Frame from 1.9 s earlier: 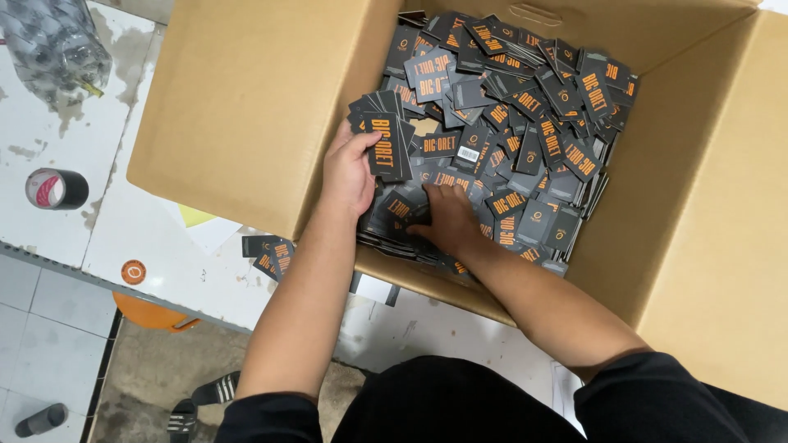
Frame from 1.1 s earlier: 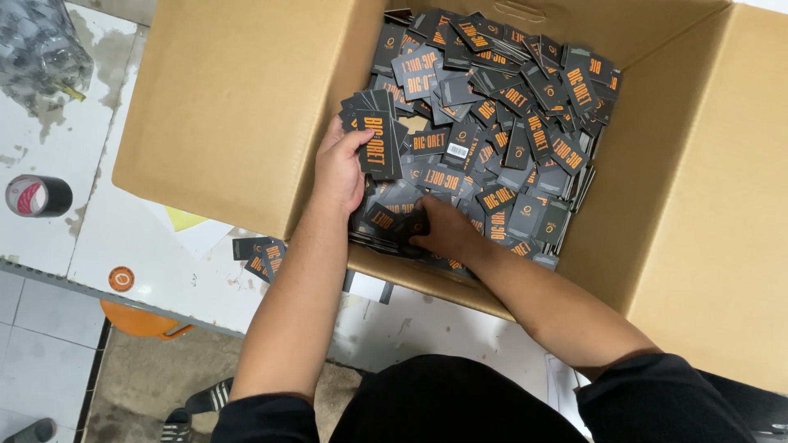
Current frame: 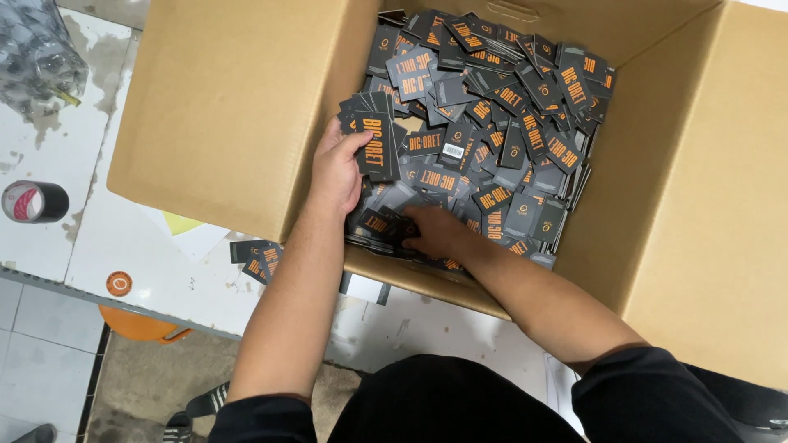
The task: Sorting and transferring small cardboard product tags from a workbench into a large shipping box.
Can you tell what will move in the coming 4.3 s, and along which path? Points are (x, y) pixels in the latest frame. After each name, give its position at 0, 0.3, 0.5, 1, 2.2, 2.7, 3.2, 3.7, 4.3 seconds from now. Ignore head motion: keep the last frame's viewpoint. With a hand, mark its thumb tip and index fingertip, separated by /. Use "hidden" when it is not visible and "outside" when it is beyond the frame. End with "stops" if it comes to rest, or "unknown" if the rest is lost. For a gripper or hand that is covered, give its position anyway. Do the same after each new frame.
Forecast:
bunch of black and orange tags: (371, 134) (376, 133) (372, 131) (422, 159) (537, 376) (537, 368) (550, 365) (543, 371) (543, 371)
handful of black and orange tags: (392, 226) (392, 229) (403, 207) (498, 192) hidden hidden hidden hidden hidden
left hand: (369, 133)/(362, 112) (371, 132)/(365, 113) (368, 126)/(361, 112) (424, 158)/(410, 136) (559, 394)/(554, 367) (564, 372)/(543, 350) (551, 383)/(547, 352) (513, 278)/(514, 265) (487, 253)/(479, 242)
right hand: (403, 243)/(406, 219) (404, 242)/(401, 218) (417, 227)/(417, 202) (495, 183)/(511, 150) (555, 408)/(580, 377) (551, 380)/(570, 351) (569, 365)/(592, 344) (565, 320)/(562, 309) (495, 257)/(485, 253)

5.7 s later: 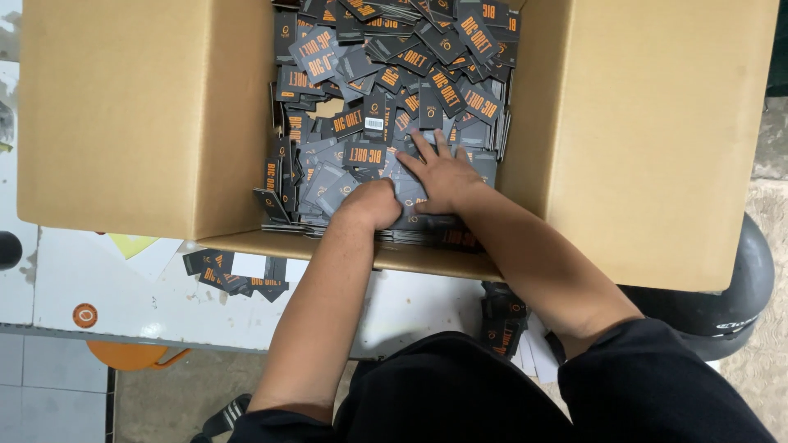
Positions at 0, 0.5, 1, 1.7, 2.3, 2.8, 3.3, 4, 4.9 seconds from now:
loose bunch of black and orange tags: hidden hidden (412, 205) (409, 213) (412, 215) (411, 211) (411, 158) (576, 207) (517, 296)
left hand: (397, 204)/(390, 193) (393, 205)/(388, 191) (387, 199)/(380, 184) (388, 196)/(379, 182) (391, 196)/(379, 180) (394, 196)/(382, 183) (400, 175)/(381, 166) (433, 177)/(441, 185) (503, 323)/(494, 296)
right hand: (413, 213)/(402, 156) (434, 220)/(416, 152) (430, 226)/(419, 176) (416, 233)/(407, 185) (416, 228)/(403, 188) (416, 222)/(405, 195) (407, 163)/(416, 139) (597, 211)/(592, 190) (509, 293)/(538, 281)

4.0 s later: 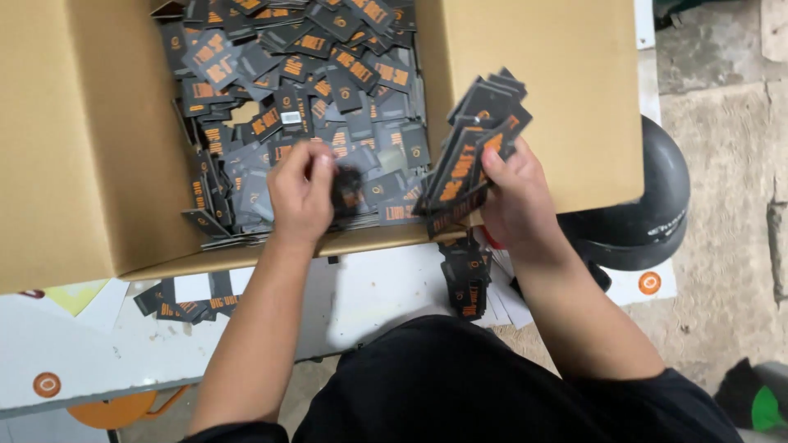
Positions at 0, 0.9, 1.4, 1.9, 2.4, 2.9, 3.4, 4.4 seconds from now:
loose bunch of black and orange tags: (474, 150) (468, 253) (465, 258) stops
left hand: (323, 152)/(337, 159) (458, 281)/(447, 258) (456, 279)/(439, 266) (466, 307)/(457, 291) (385, 315)/(383, 307) (375, 308)/(373, 301) (369, 316)/(368, 317) (366, 371)/(362, 379)
right hand: (482, 148)/(479, 129) (455, 252)/(482, 233) (494, 263)/(509, 243) (486, 307)/(499, 283) (446, 362)/(450, 366) (400, 325)/(394, 316) (386, 334)/(381, 329) (485, 361)/(478, 357)

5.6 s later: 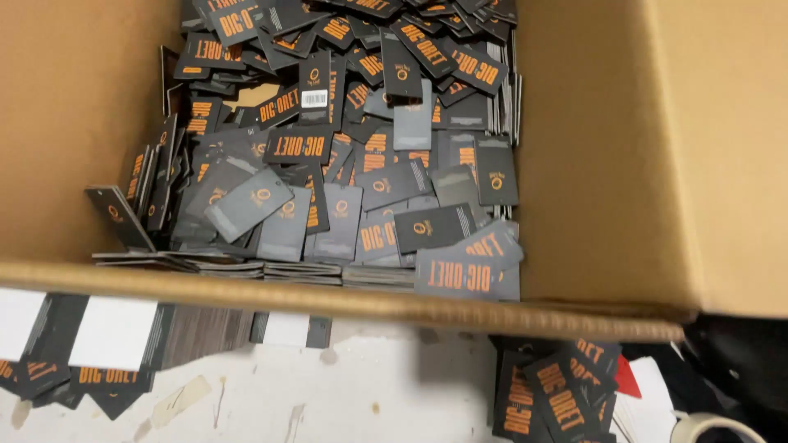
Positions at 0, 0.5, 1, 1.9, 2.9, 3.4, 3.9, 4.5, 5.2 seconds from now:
neat stack of black and orange tags: hidden hidden hidden (532, 395) (487, 409) (480, 421) (437, 427) (423, 410) (429, 390)

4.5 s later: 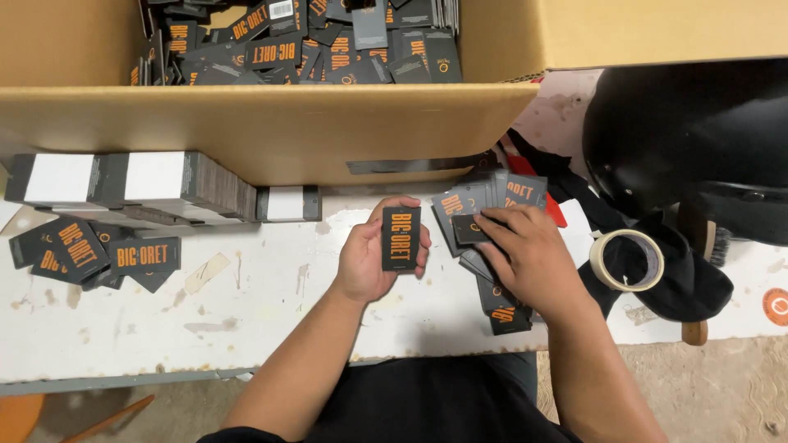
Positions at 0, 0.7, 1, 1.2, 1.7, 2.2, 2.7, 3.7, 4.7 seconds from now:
neat stack of black and orange tags: (400, 237) (404, 224) (407, 228) (410, 232) (406, 238) (348, 217) (348, 226) (361, 225) (316, 233)
single black and orange tag: hidden hidden hidden hidden hidden hidden hidden (413, 239) (125, 252)
left hand: (380, 224)/(416, 203) (407, 231)/(395, 193) (405, 226)/(402, 192) (394, 232)/(405, 197) (400, 231)/(403, 194) (345, 215)/(347, 170) (337, 216)/(350, 186) (386, 228)/(373, 199) (266, 242)/(271, 228)
right hand: (482, 242)/(475, 221) (423, 238)/(441, 212) (421, 241)/(433, 222) (418, 235)/(432, 216) (412, 244)/(429, 213) (391, 246)/(398, 215) (395, 269)/(383, 204) (417, 216)/(422, 209) (91, 306)/(82, 271)

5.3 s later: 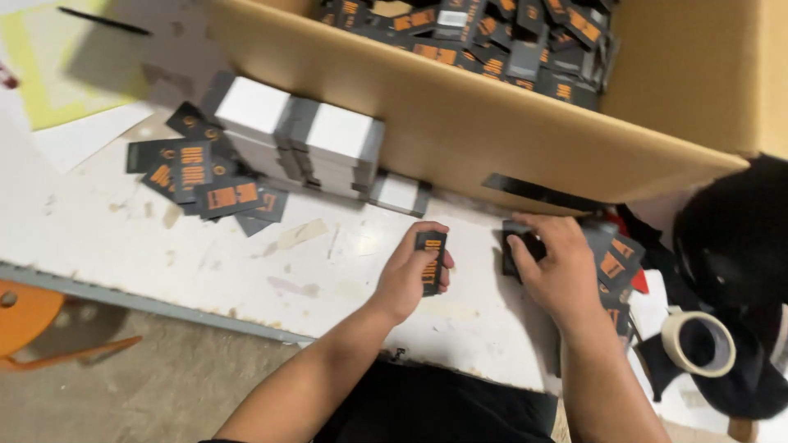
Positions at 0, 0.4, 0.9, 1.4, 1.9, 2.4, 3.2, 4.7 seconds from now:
neat stack of black and orange tags: (430, 261) (443, 263) (487, 239) (490, 237) (493, 258) (507, 277) (501, 237) (514, 248)
left hand: (433, 253)/(444, 231) (437, 249)/(454, 230) (474, 220)/(501, 203) (515, 246)/(502, 213) (485, 256)/(501, 220) (505, 251)/(525, 227) (499, 240)/(497, 196) (514, 260)/(512, 210)
right hand: (515, 234)/(519, 218) (522, 259)/(558, 229) (532, 259)/(563, 223) (502, 256)/(513, 247) (475, 293)/(500, 245) (487, 307)/(516, 233) (546, 259)/(572, 241) (512, 280)/(519, 259)

